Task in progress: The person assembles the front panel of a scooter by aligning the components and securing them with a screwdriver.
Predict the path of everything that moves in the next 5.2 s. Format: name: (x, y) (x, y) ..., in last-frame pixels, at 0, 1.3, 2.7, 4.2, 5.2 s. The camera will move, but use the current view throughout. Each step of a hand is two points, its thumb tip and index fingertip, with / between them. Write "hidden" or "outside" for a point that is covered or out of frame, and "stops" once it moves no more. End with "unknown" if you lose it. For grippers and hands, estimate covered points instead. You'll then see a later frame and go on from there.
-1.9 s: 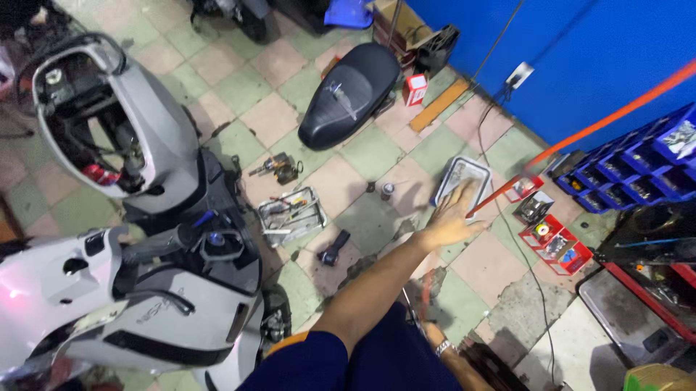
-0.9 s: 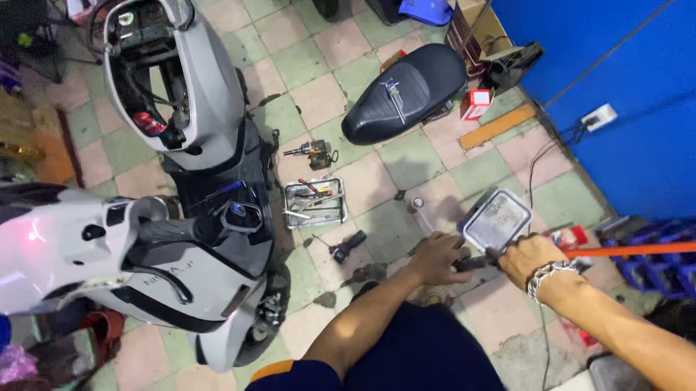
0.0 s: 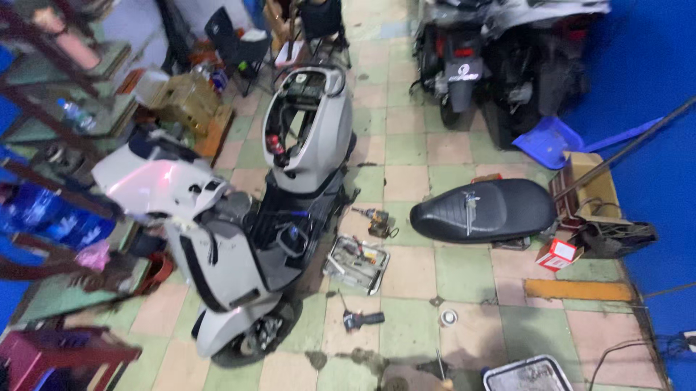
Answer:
silver air blow gun with long nozzle: hidden (490, 372) (389, 222) (326, 206) hidden
left hand: outside/(460, 390) (500, 390)/(485, 374) (411, 238)/(405, 224) (363, 201)/(367, 212) (292, 334)/(295, 331)
right hand: (519, 379)/(514, 362) (609, 380)/(609, 350) (413, 233)/(421, 233) (420, 186)/(420, 186) (300, 306)/(298, 303)

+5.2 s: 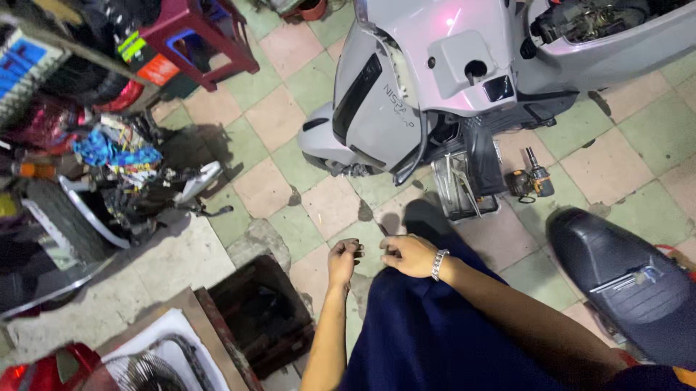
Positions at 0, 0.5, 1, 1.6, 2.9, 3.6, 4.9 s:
scooter handlebar with grey cover and display: (451, 43) (451, 43) (451, 43) (444, 38) (411, 36) (395, 47) (390, 41)
left hand: (354, 246)/(358, 243) (350, 178)/(355, 176) (335, 51)/(342, 51) outside outside (391, 5)/(425, 11) outside/(462, 24)
right hand: (383, 261)/(383, 248) (352, 202)/(352, 195) (326, 91)/(332, 84) (407, 123)/(400, 121) (381, 100)/(367, 103) (384, 124)/(396, 140) outside/(353, 23)

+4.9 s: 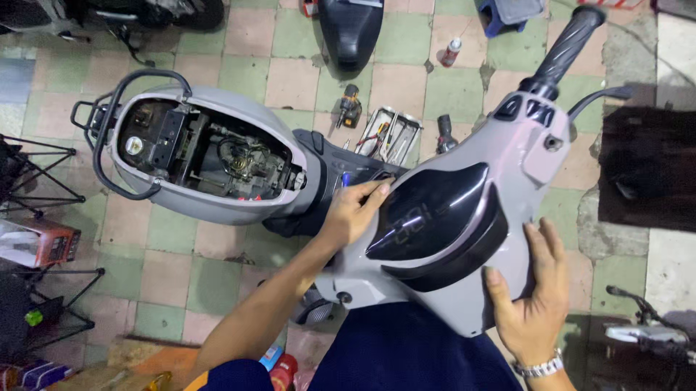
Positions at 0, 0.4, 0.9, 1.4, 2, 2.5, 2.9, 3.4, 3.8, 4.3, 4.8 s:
dark grey headlight bezel frame: hidden hidden (277, 119) (277, 119) (277, 119) (277, 119) (277, 119) (277, 119) (277, 119) (331, 121) (308, 115)
scooter handlebar with grey cover and display: (451, 223) (456, 220) (465, 197) (447, 202) (422, 220) (438, 176) (436, 169) (429, 158) (434, 190) stops
left hand: (386, 189)/(390, 180) (389, 189)/(386, 196) (365, 260)/(370, 222) (359, 234)/(362, 198) (466, 136)/(465, 150) (372, 162)/(391, 150) (354, 229)/(366, 191) (335, 207)/(344, 171) (318, 180)/(317, 178) (354, 157)/(346, 160) (339, 158)/(336, 162)
right hand: (504, 261)/(540, 227) (491, 258)/(536, 226) (414, 272)/(408, 262) (405, 280)/(408, 285) (480, 149)/(514, 140) (502, 168)/(516, 160) (442, 239)/(453, 213) (430, 247)/(430, 229) (339, 259)/(344, 249) (321, 262)/(328, 257) (327, 249)/(332, 244)

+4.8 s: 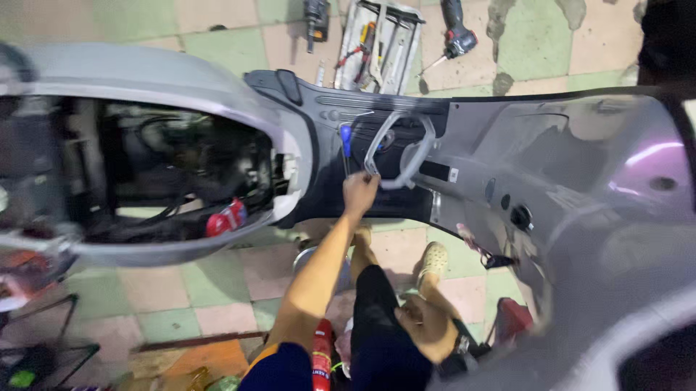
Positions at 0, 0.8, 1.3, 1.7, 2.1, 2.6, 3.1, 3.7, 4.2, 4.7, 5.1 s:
left hand: (377, 174)/(372, 179) outside outside outside outside outside outside/(636, 357) (646, 330)/(604, 311) (569, 293)/(562, 285) (659, 354)/(631, 347) outside
right hand: (398, 308)/(400, 296) outside outside outside outside outside outside outside outside outside outside

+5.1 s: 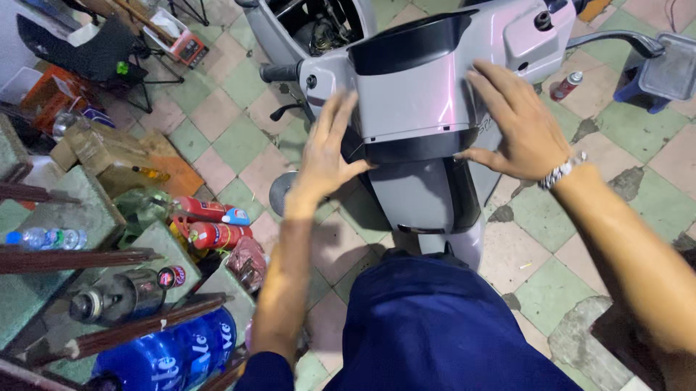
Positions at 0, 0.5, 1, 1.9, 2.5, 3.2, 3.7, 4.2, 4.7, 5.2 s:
dark grey headlight bezel frame: (418, 147) (408, 155) (406, 153) (387, 153) (364, 195) (383, 167) (366, 177) (340, 182) stops
scooter handlebar with grey cover and display: (419, 76) (396, 74) (398, 78) (387, 90) (361, 124) (372, 99) (381, 103) (364, 81) stops
left hand: (363, 160)/(350, 96) (361, 167)/(371, 71) (366, 164)/(357, 71) (367, 177)/(341, 151) (334, 194)/(353, 174) (379, 164)/(372, 148) (350, 157)/(352, 135) (401, 193)/(401, 184) (627, 83)/(622, 83) (601, 36)/(598, 36)
right hand: (461, 149)/(476, 70) (444, 156)/(401, 54) (458, 143)/(422, 48) (406, 208)/(447, 150) (391, 197)/(406, 172) (432, 135)/(432, 119) (405, 159)/(446, 131) (530, 161)/(520, 156) (649, 70)/(635, 72) outside/(619, 8)

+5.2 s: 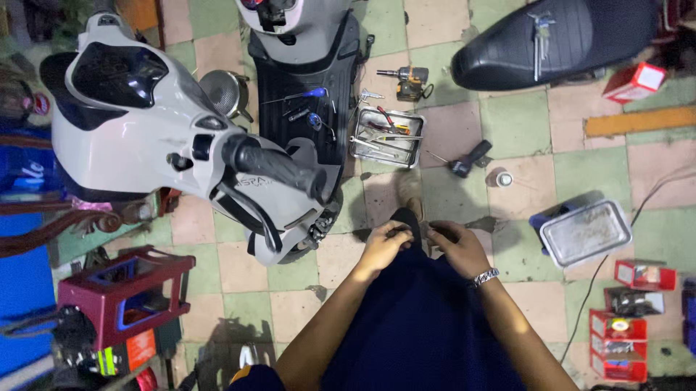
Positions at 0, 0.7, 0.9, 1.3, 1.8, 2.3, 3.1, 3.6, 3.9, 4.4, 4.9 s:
blue-handled screwdriver: (304, 95) (304, 95) (304, 95) (304, 95) (304, 95) (299, 95) (328, 93) (345, 104) stops
left hand: (406, 232)/(410, 228) (404, 139)/(406, 138) (392, 121)/(394, 121) (388, 99)/(387, 99) (361, 99)/(361, 100) (330, 129)/(330, 131) (333, 131)/(332, 132) (316, 146)/(312, 149) (321, 143)/(318, 146) (319, 142)/(317, 147) (325, 151)/(319, 154)
right hand: (430, 233)/(429, 224) (436, 124)/(434, 124) (420, 90)/(418, 93) (394, 36)/(390, 37) (356, 53)/(353, 53) (312, 96)/(307, 90) (342, 97)/(343, 93) (359, 106)/(356, 105) stops

